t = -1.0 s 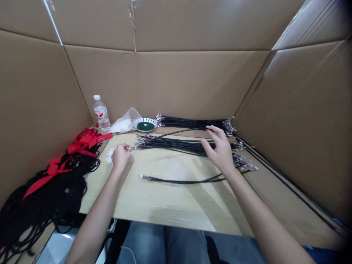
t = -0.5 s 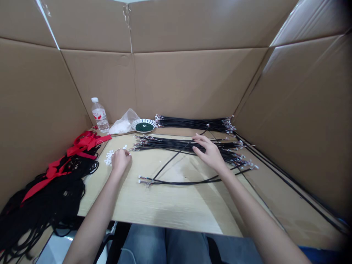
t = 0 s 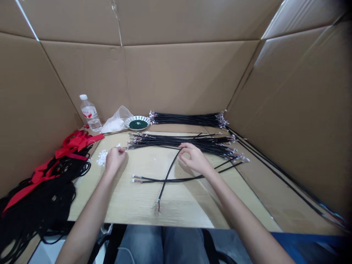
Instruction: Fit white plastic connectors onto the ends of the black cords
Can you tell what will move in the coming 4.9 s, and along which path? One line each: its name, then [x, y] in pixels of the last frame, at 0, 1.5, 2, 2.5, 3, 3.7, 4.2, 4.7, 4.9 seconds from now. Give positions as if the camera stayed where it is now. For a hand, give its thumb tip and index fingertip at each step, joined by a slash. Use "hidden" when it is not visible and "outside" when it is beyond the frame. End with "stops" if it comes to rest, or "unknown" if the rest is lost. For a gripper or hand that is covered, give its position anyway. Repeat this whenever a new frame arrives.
black cord with wire ends: [177, 155] [185, 157] [181, 154] stops
left hand: [126, 152]/[126, 153] [153, 169]/[149, 167] [153, 168]/[155, 165] [154, 170]/[153, 167] [155, 171]/[153, 167] stops
right hand: [181, 155]/[178, 158] [159, 170]/[157, 173] [161, 171]/[160, 174] stops

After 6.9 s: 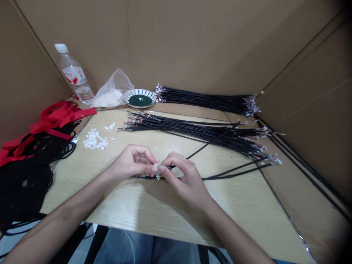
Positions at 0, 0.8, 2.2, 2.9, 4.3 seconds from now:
black cord with wire ends: [195, 153] [196, 151] [200, 155] [201, 155] [204, 157]
small white plastic connector: [156, 166] [150, 157] [152, 159] [153, 160] [155, 160]
left hand: [160, 171]/[154, 165] [154, 162]/[149, 157] [157, 165]/[151, 160] stops
right hand: [160, 165]/[162, 174] [162, 168]/[157, 166] [166, 164]/[158, 169] [161, 166]/[160, 169] [165, 161]/[162, 167]

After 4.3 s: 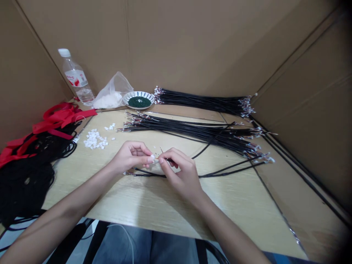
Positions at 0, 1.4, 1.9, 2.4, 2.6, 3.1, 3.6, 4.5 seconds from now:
left hand: [155, 162]/[150, 157] [155, 166]/[153, 162] [156, 168]/[154, 163] stops
right hand: [162, 158]/[159, 164] [156, 168]/[158, 174] [156, 169]/[158, 174] [159, 167]/[158, 173] [158, 166]/[158, 172] stops

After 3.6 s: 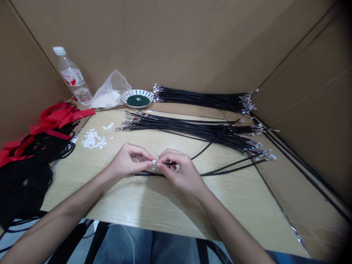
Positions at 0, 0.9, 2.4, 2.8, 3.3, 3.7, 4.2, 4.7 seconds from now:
right hand: [157, 163]/[156, 168] [158, 164]/[157, 169] [159, 159]/[158, 161] [160, 157]/[159, 160] [158, 159]/[159, 161] [156, 163]/[155, 166] [158, 160]/[161, 167] [159, 161]/[161, 168]

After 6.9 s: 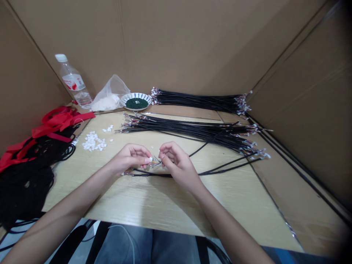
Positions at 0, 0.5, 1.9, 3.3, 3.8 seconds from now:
right hand: [160, 155]/[159, 154] [159, 166]/[155, 168] [158, 160]/[161, 154] [156, 162]/[155, 168] [156, 160]/[157, 166]

